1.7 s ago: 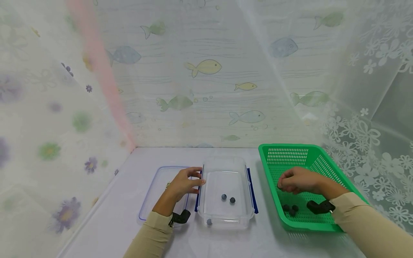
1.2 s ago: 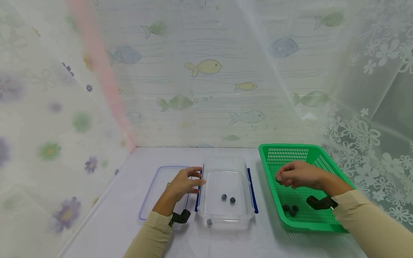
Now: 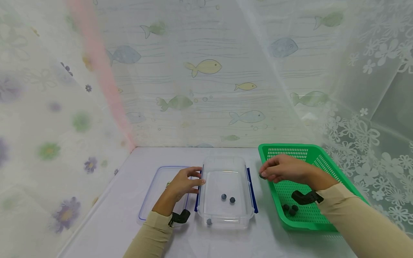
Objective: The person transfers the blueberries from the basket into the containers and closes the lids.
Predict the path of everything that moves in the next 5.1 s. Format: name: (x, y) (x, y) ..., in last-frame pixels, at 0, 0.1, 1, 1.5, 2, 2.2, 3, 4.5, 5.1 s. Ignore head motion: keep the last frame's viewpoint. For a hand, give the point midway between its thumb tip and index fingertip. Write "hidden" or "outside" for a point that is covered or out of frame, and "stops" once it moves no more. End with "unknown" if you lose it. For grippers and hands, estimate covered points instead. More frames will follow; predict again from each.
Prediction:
blueberry: (262, 176) (261, 176) (249, 175) (214, 222) stops
right hand: (260, 174) (259, 174) (247, 174) (246, 174) (249, 175) (253, 176) (268, 180) (288, 198) (289, 203)

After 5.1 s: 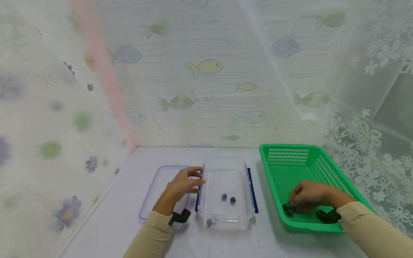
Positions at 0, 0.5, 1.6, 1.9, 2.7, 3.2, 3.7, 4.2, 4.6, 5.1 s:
blueberry: (294, 209) (291, 207) (286, 190) (283, 187) (270, 180) (260, 179) (251, 180) (249, 180) (221, 215) (221, 215)
right hand: (290, 204) (290, 203) (281, 187) (278, 184) (266, 178) (256, 177) (248, 177) stops

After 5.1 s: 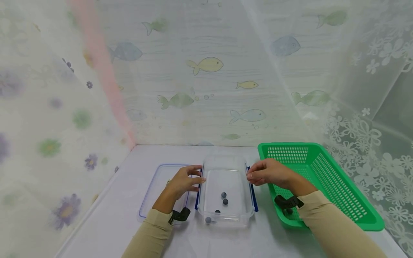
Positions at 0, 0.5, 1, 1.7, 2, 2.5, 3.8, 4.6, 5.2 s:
right hand: (246, 176) (248, 176) (254, 175) (272, 176) (279, 180) (286, 189) (280, 198) (280, 203) (276, 193)

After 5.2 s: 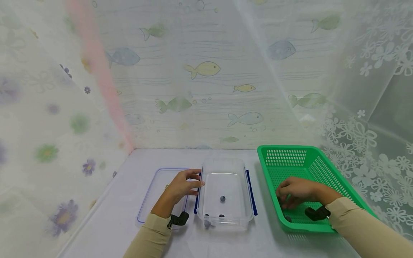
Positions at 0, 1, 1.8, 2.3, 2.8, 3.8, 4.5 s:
blueberry: (281, 202) (275, 184) (255, 177) (249, 178) (248, 180) (243, 224) (243, 224)
right hand: (275, 195) (271, 183) (253, 175) (248, 177) (246, 179) (246, 178) (250, 177)

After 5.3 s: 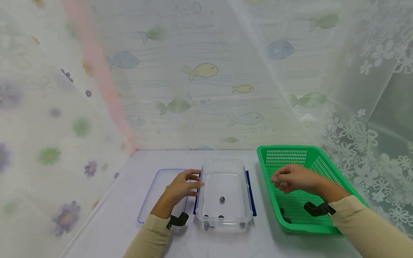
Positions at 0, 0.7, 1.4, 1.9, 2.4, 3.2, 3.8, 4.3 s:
blueberry: (287, 220) (287, 220) (284, 213) (281, 207) (279, 189) (265, 173) (248, 174) (243, 177)
right hand: (270, 181) (281, 199) (279, 210) (276, 203) (275, 187) (263, 173) (247, 173) (241, 175)

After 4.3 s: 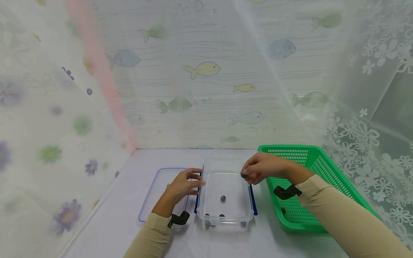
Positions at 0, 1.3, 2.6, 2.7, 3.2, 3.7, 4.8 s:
blueberry: (244, 175) (239, 207) stops
right hand: (241, 174) (241, 176) (258, 178) (260, 179) (273, 186) (282, 197) (278, 206)

